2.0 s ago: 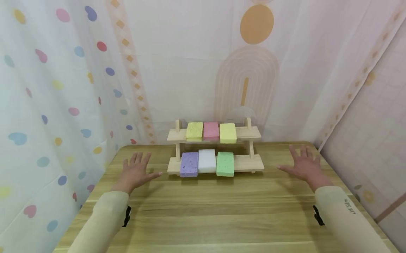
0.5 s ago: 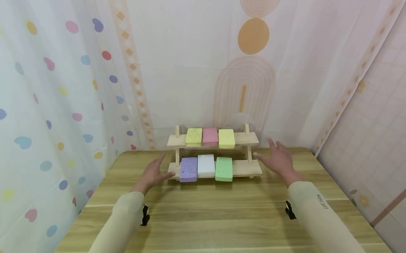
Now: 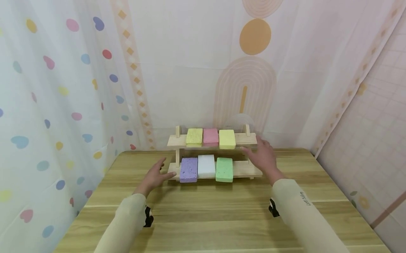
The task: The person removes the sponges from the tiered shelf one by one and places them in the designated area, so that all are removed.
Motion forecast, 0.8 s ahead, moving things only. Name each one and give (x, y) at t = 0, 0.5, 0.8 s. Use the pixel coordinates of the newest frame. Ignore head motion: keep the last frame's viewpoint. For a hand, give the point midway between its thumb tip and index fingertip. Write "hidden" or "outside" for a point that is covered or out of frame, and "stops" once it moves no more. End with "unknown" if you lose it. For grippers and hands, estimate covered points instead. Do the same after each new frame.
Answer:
right hand: (239, 140) (228, 139) (223, 141)

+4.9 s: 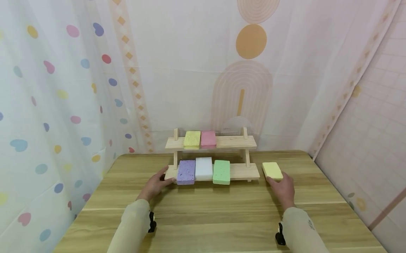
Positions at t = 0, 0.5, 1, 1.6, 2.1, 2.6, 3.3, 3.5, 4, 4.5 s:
right hand: (264, 175) (264, 178) (265, 178) (262, 167) (249, 153) (230, 143) (211, 140) (209, 140) (202, 142) (200, 142)

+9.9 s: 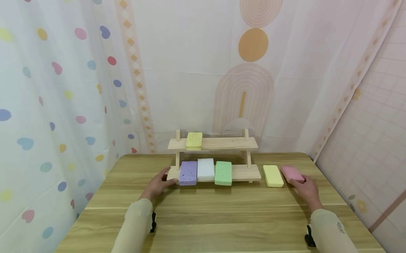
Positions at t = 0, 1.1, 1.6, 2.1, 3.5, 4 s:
right hand: (285, 177) (287, 174) (279, 165) (268, 155) (220, 142) (204, 144)

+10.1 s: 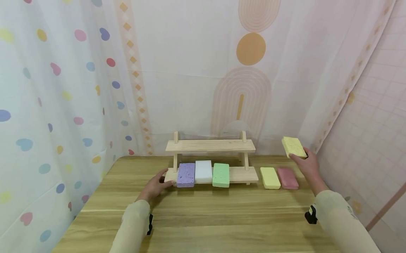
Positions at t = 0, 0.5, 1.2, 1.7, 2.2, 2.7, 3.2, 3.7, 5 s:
porous yellow sponge: (294, 148) (302, 156) (307, 172) (305, 176) stops
right hand: (285, 150) (294, 158) (298, 174) (298, 179) (300, 177) (297, 169) (282, 165) (257, 164) (214, 176)

